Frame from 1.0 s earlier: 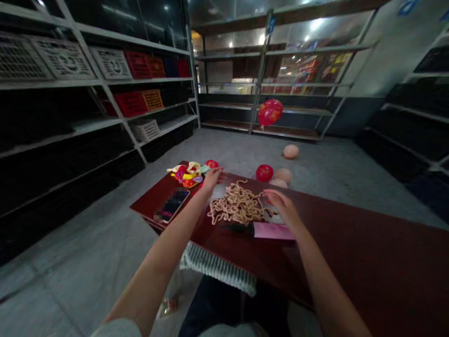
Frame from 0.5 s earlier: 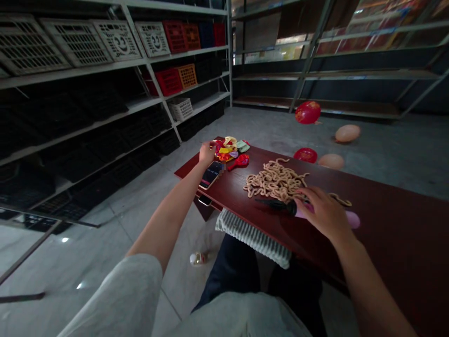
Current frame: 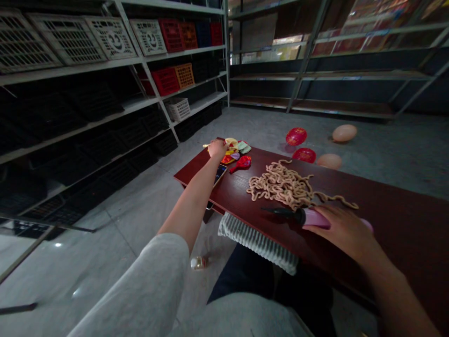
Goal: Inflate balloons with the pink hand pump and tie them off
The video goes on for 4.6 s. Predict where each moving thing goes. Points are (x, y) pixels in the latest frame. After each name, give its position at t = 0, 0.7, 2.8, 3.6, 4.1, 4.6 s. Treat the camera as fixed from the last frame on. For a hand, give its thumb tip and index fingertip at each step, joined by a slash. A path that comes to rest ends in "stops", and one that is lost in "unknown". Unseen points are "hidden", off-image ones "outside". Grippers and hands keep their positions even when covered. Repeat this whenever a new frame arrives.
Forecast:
pink hand pump: (319, 219) (330, 189) hidden (346, 210) stops
pale yellow balloon: (231, 143) (279, 144) (285, 159) (292, 160) (296, 160) (299, 159)
left hand: (229, 145)/(225, 146) (272, 138)/(274, 140) (295, 152)/(299, 154) (305, 156)/(310, 159) (313, 159)/(320, 164) (313, 160)/(320, 158)
right hand: (306, 223)/(310, 207) (337, 171)/(318, 182) unknown

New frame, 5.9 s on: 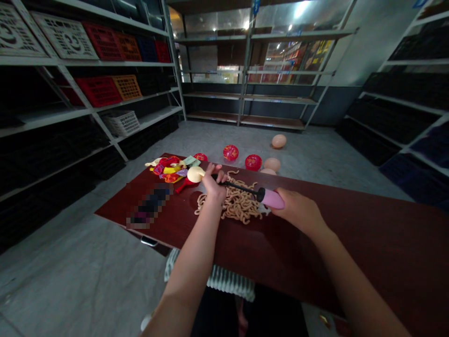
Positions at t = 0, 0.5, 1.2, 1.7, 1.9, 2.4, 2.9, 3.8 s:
pink hand pump: (267, 197) (277, 199) (263, 202) (262, 196) (268, 197) (279, 198) (265, 202) (270, 192)
pale yellow balloon: (196, 174) (200, 182) (213, 172) (201, 172) (192, 174) (191, 171) (207, 173) (179, 172)
left hand: (215, 164)/(214, 166) (208, 164)/(218, 180) (237, 173)/(240, 187) (225, 172)/(228, 182) (216, 170)/(218, 180) (213, 165)/(215, 179) (231, 172)/(234, 186) (204, 166)/(206, 177)
right hand: (270, 205)/(275, 198) (282, 207)/(288, 199) (264, 208)/(274, 204) (266, 203)/(276, 198) (276, 202)/(282, 195) (282, 204)/(290, 201) (266, 208)/(276, 205) (291, 198)/(295, 188)

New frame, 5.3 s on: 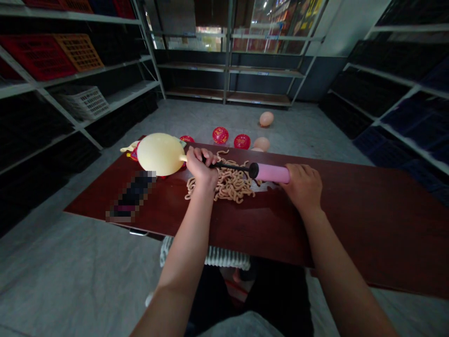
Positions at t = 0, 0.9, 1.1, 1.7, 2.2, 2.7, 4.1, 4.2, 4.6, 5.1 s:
pink hand pump: (261, 172) (257, 177) (257, 175) (268, 172) (264, 176) (256, 178) (256, 179) (255, 178) (261, 176) (277, 173)
pale yellow balloon: (161, 154) (187, 147) (185, 151) (152, 154) (176, 150) (180, 158) (186, 146) (182, 149) (165, 156) (157, 155)
left hand: (192, 145)/(197, 159) (217, 146)/(224, 164) (217, 148)/(223, 163) (187, 140)/(194, 159) (207, 143)/(214, 163) (211, 148)/(217, 164) (216, 145)/(223, 165) (213, 146)/(220, 164) (199, 146)/(207, 161) (195, 141)/(198, 164)
right hand: (281, 176)/(285, 167) (266, 184)/(270, 179) (268, 181)/(272, 175) (284, 177)/(289, 171) (273, 183)/(279, 180) (267, 181)/(270, 177) (265, 185)/(269, 181) (265, 183)/(268, 179) (275, 182)/(279, 175) (291, 177)/(293, 169)

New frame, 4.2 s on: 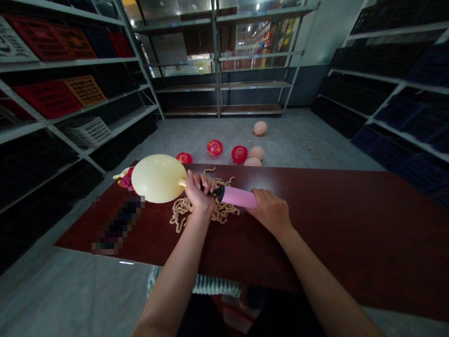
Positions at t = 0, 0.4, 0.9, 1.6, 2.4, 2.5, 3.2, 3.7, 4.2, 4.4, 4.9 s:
pink hand pump: (236, 197) (243, 194) (256, 191) (239, 198) (253, 191) (254, 191) (240, 200) (244, 195) (252, 194) (249, 195) (239, 202)
pale yellow balloon: (159, 178) (145, 185) (132, 189) (164, 178) (124, 191) (120, 188) (161, 172) (143, 189) (128, 195) (125, 185) (163, 178)
left hand: (191, 170)/(198, 187) (179, 172)/(186, 186) (170, 169)/(175, 190) (195, 172)/(203, 188) (163, 169)/(172, 190) (164, 170)/(173, 191) (196, 169)/(205, 191) (177, 172)/(186, 188) (165, 172)/(174, 191) (166, 171)/(175, 190) (193, 170)/(201, 191)
right hand: (249, 200)/(252, 195) (260, 197)/(263, 190) (275, 191)/(276, 183) (252, 203)/(255, 198) (274, 191)/(276, 183) (272, 193)/(275, 184) (253, 206)/(255, 198) (261, 195)/(264, 188) (270, 196)/(273, 188) (261, 200)/(265, 188) (244, 209)/(249, 197)

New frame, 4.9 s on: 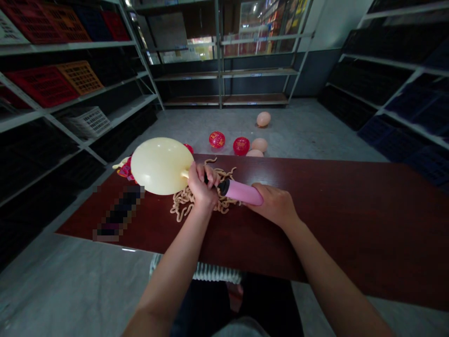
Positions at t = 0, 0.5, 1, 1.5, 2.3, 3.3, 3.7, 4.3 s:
pink hand pump: (241, 192) (240, 186) (248, 187) (241, 192) (249, 185) (241, 189) (250, 186) (244, 188)
pale yellow balloon: (162, 166) (135, 178) (117, 184) (147, 162) (129, 176) (154, 176) (134, 178) (128, 175)
left hand: (193, 158)/(201, 180) (171, 158)/(182, 177) (163, 159)/(174, 181) (194, 157)/(201, 182) (168, 159)/(176, 176) (191, 161)/(200, 180) (174, 160)/(185, 178) (174, 156)/(186, 178)
right hand: (246, 199)/(251, 188) (256, 192)/(259, 180) (265, 191)/(266, 181) (249, 200)/(251, 189) (266, 188)/(269, 178) (252, 194)/(255, 185) (269, 188)/(273, 180) (258, 194)/(262, 187)

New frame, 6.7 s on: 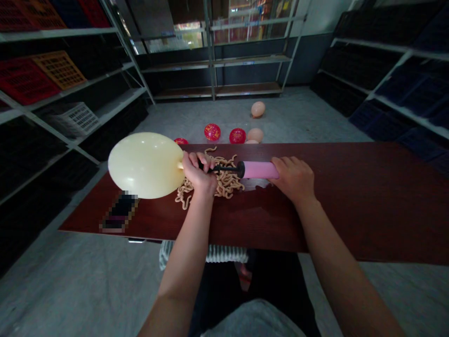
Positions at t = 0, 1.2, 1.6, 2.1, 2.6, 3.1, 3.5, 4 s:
pale yellow balloon: (147, 166) (154, 148) (141, 168) (112, 174) (142, 155) (155, 163) (125, 165) (121, 178)
left hand: (186, 150)/(195, 167) (198, 142)/(210, 167) (179, 146)/(191, 167) (162, 146)/(178, 169) (198, 143)/(211, 168) (191, 145)/(203, 165) (168, 150)/(181, 170) (183, 148)/(198, 172)
right hand: (270, 171)/(272, 162) (255, 181)/(259, 172) (260, 172)/(263, 165) (272, 169)/(278, 162) (262, 178)/(265, 172) (263, 170)/(265, 164) (278, 165)/(279, 159) (270, 173)/(272, 167)

